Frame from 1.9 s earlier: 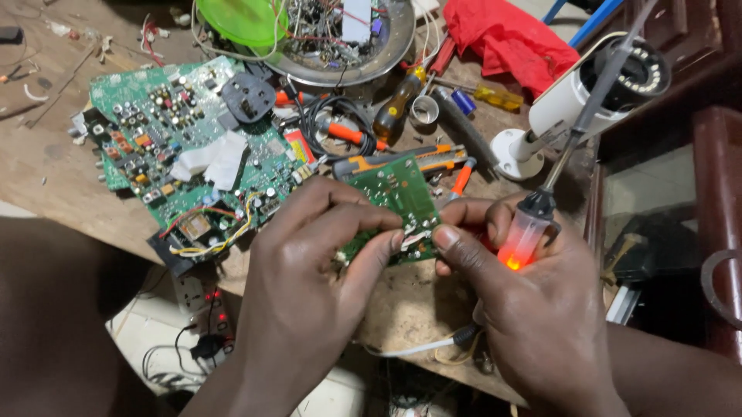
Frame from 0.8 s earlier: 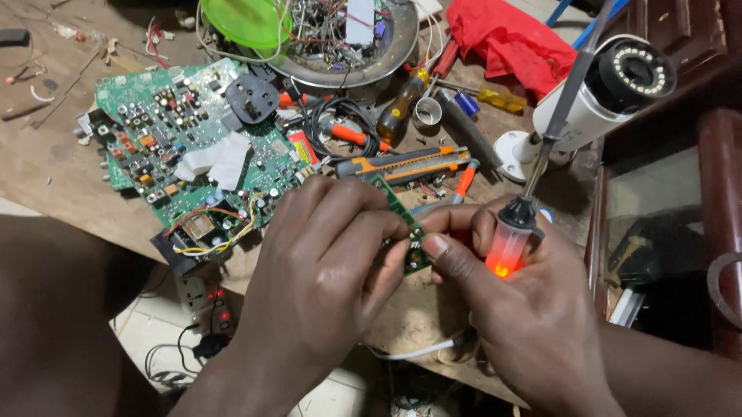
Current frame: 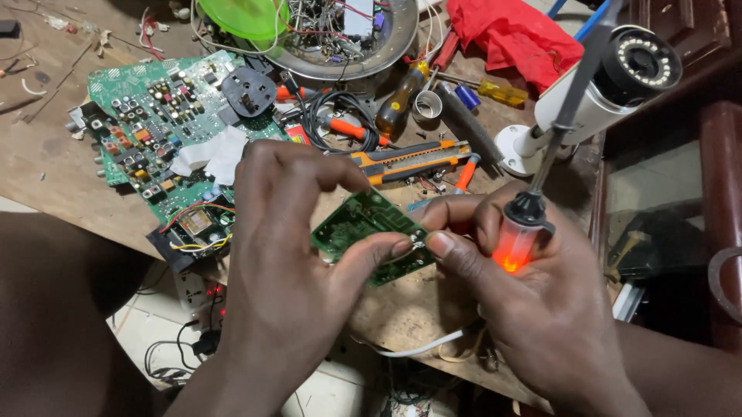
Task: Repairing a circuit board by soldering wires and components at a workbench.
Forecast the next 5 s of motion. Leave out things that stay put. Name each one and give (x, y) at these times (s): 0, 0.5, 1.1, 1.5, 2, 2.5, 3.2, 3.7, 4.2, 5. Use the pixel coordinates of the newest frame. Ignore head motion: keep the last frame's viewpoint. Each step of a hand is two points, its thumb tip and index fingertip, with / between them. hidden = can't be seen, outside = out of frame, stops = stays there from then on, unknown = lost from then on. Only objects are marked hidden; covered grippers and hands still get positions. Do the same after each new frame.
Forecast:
small green circuit board with white wires: (371, 235) (369, 236) (368, 247) (367, 244) (368, 241) (353, 222) (364, 230) stops
soldering iron with glowing red handle: (525, 212) (513, 209) (510, 219) (505, 221) (522, 211) (713, 257) (570, 233) (578, 261) (547, 278) (564, 258)
left hand: (402, 243)/(363, 190) (392, 247)/(389, 241) (393, 258)/(389, 241) (391, 257)/(388, 245) (390, 250)/(387, 225) (367, 223)/(365, 212) (375, 233)/(370, 223) stops
right hand: (445, 254)/(493, 252) (431, 255)/(481, 257) (430, 253)/(482, 252) (425, 255)/(472, 259) (438, 248)/(489, 245) (620, 251)/(652, 253) (540, 286)/(589, 276) (553, 323)/(587, 298) (526, 347)/(573, 328) (540, 313)/(572, 312)

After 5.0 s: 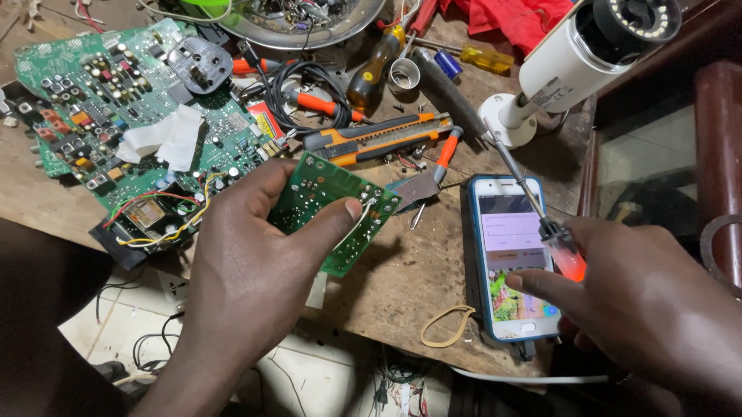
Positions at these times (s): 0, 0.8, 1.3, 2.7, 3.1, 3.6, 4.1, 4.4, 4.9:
small green circuit board with white wires: (334, 211) (334, 213) (335, 212) (297, 190) (303, 192) (304, 195) (302, 194) (301, 195) (297, 199)
soldering iron with glowing red handle: (554, 235) (557, 251) (592, 222) (539, 258) (503, 262) (496, 260) (496, 256) (495, 255) (490, 264)
left hand: (346, 215)/(342, 206) (346, 216)/(342, 204) (346, 215)/(342, 205) (306, 190)/(303, 186) (309, 193)/(308, 186) (310, 194)/(309, 182) (309, 191)/(308, 189) (310, 195)/(308, 187) (304, 197)/(307, 185)
right hand: (529, 293)/(562, 291) (539, 268)/(587, 283) (551, 256)/(612, 282) (544, 294)/(526, 270) (514, 297)/(507, 265) (503, 292)/(505, 263) (504, 294)/(500, 256) (502, 298)/(498, 255) (500, 294)/(488, 273)

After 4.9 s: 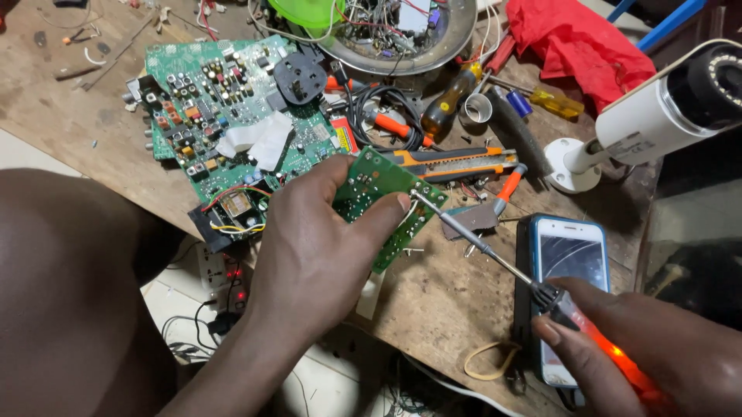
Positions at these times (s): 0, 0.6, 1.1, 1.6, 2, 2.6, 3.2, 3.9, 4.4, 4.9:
soldering iron with glowing red handle: (548, 298) (538, 295) (539, 295) (538, 301) (535, 300) (534, 303) (539, 304) (546, 306) (555, 305) (555, 303)
right hand: (557, 330)/(544, 307) (548, 342)/(538, 294) (546, 336)/(544, 294) (549, 338)/(544, 305) (546, 340)/(542, 303) (548, 349)/(552, 298) (552, 348)/(545, 311) (550, 346)/(552, 303) (558, 343)/(559, 292) (564, 347)/(560, 296)

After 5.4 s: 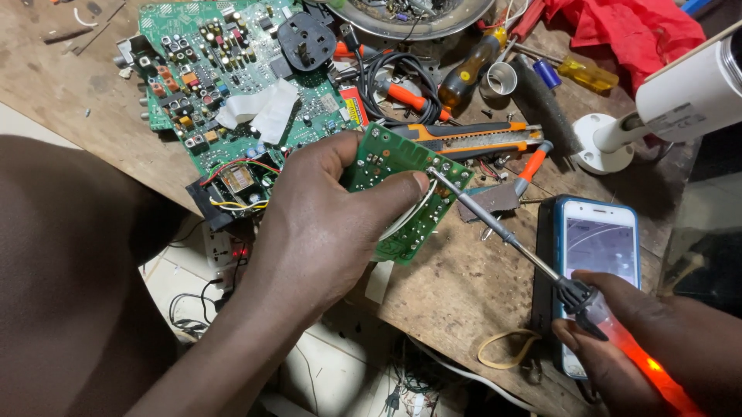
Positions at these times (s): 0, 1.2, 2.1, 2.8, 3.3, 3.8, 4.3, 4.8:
small green circuit board with white wires: (403, 191) (405, 192) (470, 192) (468, 192) (463, 192) (463, 192) (453, 185) (436, 176)
soldering iron with glowing red handle: (575, 295) (578, 296) (685, 316) (697, 317) (679, 311) (673, 310) (656, 307) (612, 301)
left hand: (414, 186)/(413, 186) (412, 186)/(414, 188) (475, 203)/(485, 194) (469, 195)/(478, 192) (470, 196)/(476, 194) (470, 196)/(477, 193) (455, 193)/(464, 184) (436, 186)/(441, 178)
right hand: (583, 344)/(579, 286) (594, 340)/(583, 288) (676, 403)/(661, 343) (667, 349)/(641, 340) (675, 403)/(652, 352) (655, 364)/(628, 329) (635, 330)/(644, 336) (643, 348)/(616, 295)

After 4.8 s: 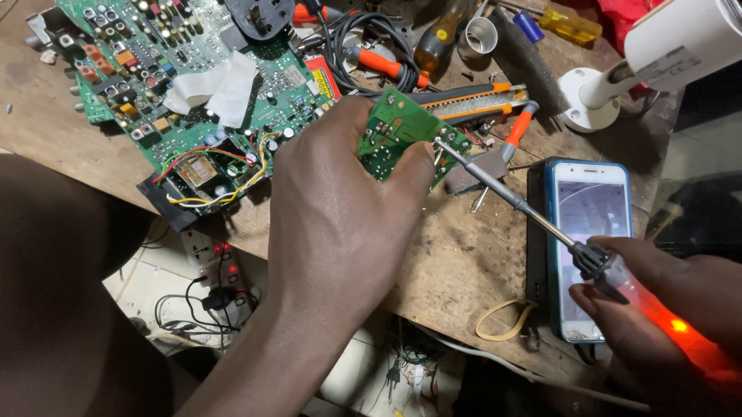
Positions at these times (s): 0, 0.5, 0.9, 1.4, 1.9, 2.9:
small green circuit board with white wires: (409, 146) (408, 144) (404, 143) (402, 140) (402, 140) (430, 166)
soldering iron with glowing red handle: (592, 261) (575, 261) (571, 260) (572, 259) (569, 259) outside
left hand: (410, 156)/(415, 148) (408, 155)/(404, 153) (404, 150)/(401, 147) (404, 148)/(403, 146) (404, 149)/(401, 144) (396, 160)/(397, 99)
right hand: (624, 303)/(596, 254) (579, 307)/(575, 260) (579, 308)/(571, 264) (591, 313)/(581, 255) (591, 307)/(578, 255) outside

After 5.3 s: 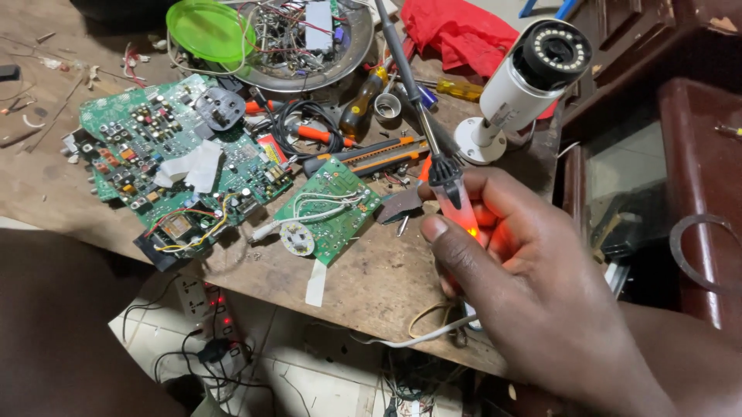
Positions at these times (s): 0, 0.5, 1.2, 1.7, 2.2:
soldering iron with glowing red handle: (445, 174) (406, 195) (243, 123) (252, 118) (255, 122)
brass fitting with blue cap: hidden hidden (113, 127) (91, 87) (73, 123)
right hand: (431, 234)/(422, 219) (362, 234)/(366, 239) (151, 175)/(150, 175) (147, 149)/(189, 167) (143, 160)/(203, 170)

